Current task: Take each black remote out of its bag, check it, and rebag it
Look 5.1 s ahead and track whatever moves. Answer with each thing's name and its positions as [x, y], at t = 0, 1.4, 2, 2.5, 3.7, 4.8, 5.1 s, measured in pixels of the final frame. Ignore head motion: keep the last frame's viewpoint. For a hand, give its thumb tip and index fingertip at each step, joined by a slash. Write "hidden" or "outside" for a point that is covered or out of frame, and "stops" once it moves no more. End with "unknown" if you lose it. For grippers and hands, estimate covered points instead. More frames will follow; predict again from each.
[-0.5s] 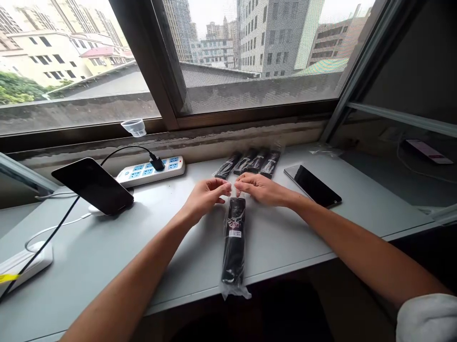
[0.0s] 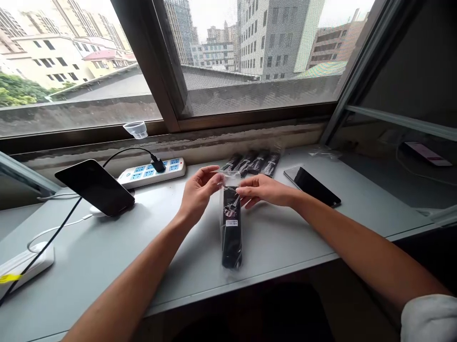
black remote control: [231, 228] [205, 174] [212, 167] stops
clear plastic bag: [231, 226] [205, 173] [212, 167] stops
black remote control: [270, 164] [270, 164] [255, 168] [224, 164] [250, 168] [232, 189] [227, 187]
clear plastic bag: [271, 162] [271, 162] [261, 166] [226, 165] [213, 183] [167, 204] [167, 204]
left hand: [223, 176]/[220, 169] [214, 158]/[207, 149] [241, 178]/[244, 161] [211, 159]/[200, 139] [212, 195]/[216, 181] [231, 197]/[236, 183] [226, 195]/[229, 180]
right hand: [236, 193]/[233, 198] [256, 176]/[258, 163] [251, 182]/[240, 171] [256, 159]/[253, 167] [255, 163]/[258, 160] [238, 186]/[238, 184] [240, 182]/[243, 182]

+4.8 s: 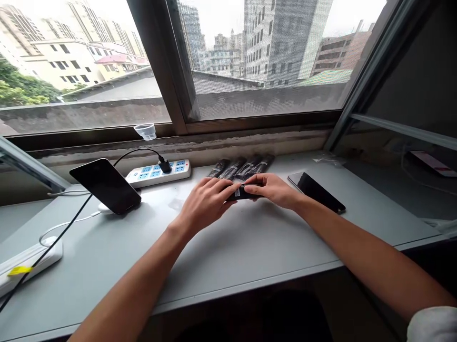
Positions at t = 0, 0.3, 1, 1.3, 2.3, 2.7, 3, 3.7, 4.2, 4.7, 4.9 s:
black remote control: [238, 192] [233, 189] [230, 190] [217, 182] [216, 183] [216, 183] [215, 182] [232, 188] [237, 193] [238, 187] [253, 163]
black battery cover: [251, 192] [248, 188] [247, 190] [247, 176] [248, 179] [248, 178] [246, 177] [248, 184] [253, 193] [254, 195] [256, 180]
left hand: [235, 200]/[241, 187] [231, 198]/[234, 183] [226, 196]/[231, 183] [214, 190]/[218, 177] [211, 190]/[213, 176] [211, 190]/[214, 176] [211, 189]/[213, 175] [229, 197]/[230, 182] [234, 201]/[238, 186] [231, 193]/[230, 166] [224, 194]/[211, 165]
right hand: [243, 189]/[242, 188] [245, 186]/[247, 186] [248, 185]/[249, 186] [254, 178]/[255, 176] [255, 187]/[249, 166] [255, 186]/[249, 165] [255, 179]/[250, 174] [250, 174]/[252, 181] [247, 186]/[246, 189] [248, 190]/[244, 185] [255, 173]/[258, 168]

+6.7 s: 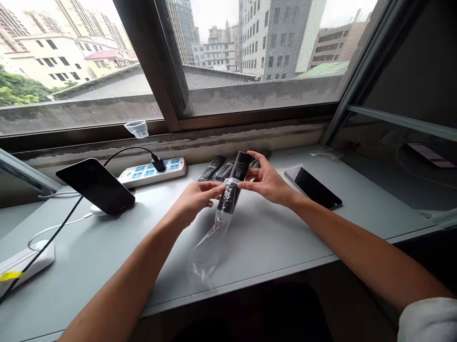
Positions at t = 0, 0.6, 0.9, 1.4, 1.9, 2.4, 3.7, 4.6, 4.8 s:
black remote control: [234, 182] [211, 233] [221, 223] [254, 206] [274, 183] [269, 180] [267, 160] stops
clear plastic bag: [214, 237] [211, 230] [222, 220] [254, 205] [274, 183] [269, 180] [267, 158] stops
black remote control: [260, 161] [260, 161] [260, 161] [260, 161] [260, 161] [254, 162] [212, 155] [235, 181] [255, 164]
clear plastic bag: [260, 161] [260, 161] [260, 161] [260, 161] [260, 161] [254, 163] [217, 158] [220, 186] [212, 190]
left hand: [229, 186]/[226, 191] [225, 175]/[220, 179] [229, 181]/[227, 172] [231, 202]/[248, 189] [246, 183]/[253, 168] [252, 177]/[255, 166] [196, 151]/[180, 130] [219, 194]/[225, 176] [217, 193]/[224, 187]
right hand: [239, 186]/[246, 153] [234, 191]/[229, 182] [237, 187]/[229, 184] [243, 178]/[247, 175] [265, 171]/[265, 170] [266, 201]/[261, 171] [254, 155]/[246, 163] [247, 177]/[245, 177] [266, 149]/[268, 152]

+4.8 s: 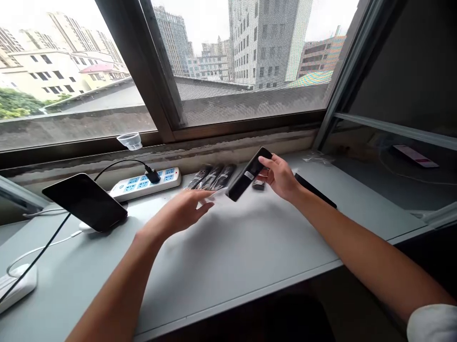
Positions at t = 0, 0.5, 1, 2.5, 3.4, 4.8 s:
black remote control: [249, 174] [237, 198] [228, 197] [208, 190] [224, 193] [243, 180]
clear plastic bag: [207, 201] [211, 218] [211, 218] [211, 218] [211, 218] [199, 251]
black battery cover: [239, 188] [256, 206] [243, 195] [240, 182] [238, 191] [234, 193]
left hand: [213, 204]/[219, 197] [224, 201]/[225, 182] [228, 205]/[231, 189] [207, 197]/[207, 183] [224, 203]/[225, 187] [236, 212]/[232, 189]
right hand: [259, 158]/[262, 160] [235, 196]/[234, 198] [235, 197]/[235, 195] [246, 189]/[240, 173] [238, 183]/[241, 188] [239, 185]/[262, 155]

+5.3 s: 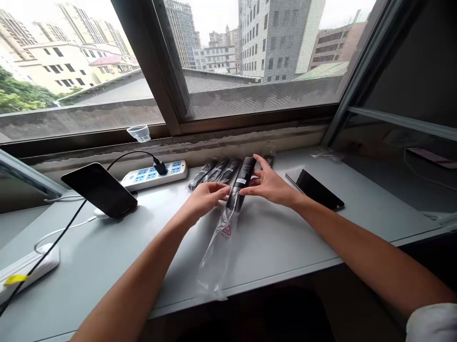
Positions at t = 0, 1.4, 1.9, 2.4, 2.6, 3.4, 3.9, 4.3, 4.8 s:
black remote control: [241, 184] [229, 233] [237, 226] [243, 215] [241, 196] [255, 164] stops
clear plastic bag: [220, 245] [229, 232] [235, 221] [241, 212] [240, 193] [255, 163] stops
black remote control: [228, 172] [228, 172] [228, 172] [228, 172] [230, 171] [233, 169] [216, 164] [220, 163] [224, 171]
clear plastic bag: [228, 172] [228, 172] [228, 172] [228, 172] [230, 171] [233, 169] [218, 166] [220, 163] [208, 165]
left hand: [234, 188]/[232, 191] [236, 184]/[236, 189] [234, 184]/[231, 176] [242, 187]/[235, 185] [244, 173]/[239, 171] [230, 184]/[224, 182] [208, 160]/[201, 151] [198, 145]/[197, 141] [181, 148]/[175, 126]
right hand: [241, 192]/[253, 153] [239, 185]/[236, 191] [241, 187]/[232, 186] [243, 183]/[238, 180] [244, 183]/[242, 177] [244, 188]/[241, 186] [244, 176]/[244, 180] [241, 173]/[234, 185] [243, 178]/[247, 179]

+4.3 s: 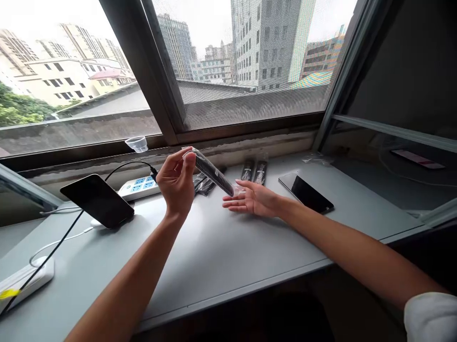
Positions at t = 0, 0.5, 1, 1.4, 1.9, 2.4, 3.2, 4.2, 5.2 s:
black remote control: [212, 172] [216, 179] [225, 190] [221, 192] [222, 191] [221, 190] [237, 177] [244, 202] [227, 192]
clear plastic bag: [212, 172] [202, 174] [218, 190] [218, 192] [218, 192] [216, 190] [215, 188] [212, 211] hidden
left hand: [193, 155]/[192, 151] [177, 159]/[171, 139] [217, 198]/[220, 184] [223, 201]/[219, 183] [214, 202]/[217, 184] [215, 200]/[216, 185] [206, 202]/[212, 184] [223, 199]/[224, 182] [224, 201]/[222, 186]
right hand: [235, 180]/[229, 192] [237, 184]/[241, 185] [242, 177]/[237, 184] [238, 189]/[235, 186] [238, 184]/[234, 185] [237, 184]/[239, 185] [253, 164]/[257, 163] [237, 195]/[233, 190] [237, 189]/[240, 190]

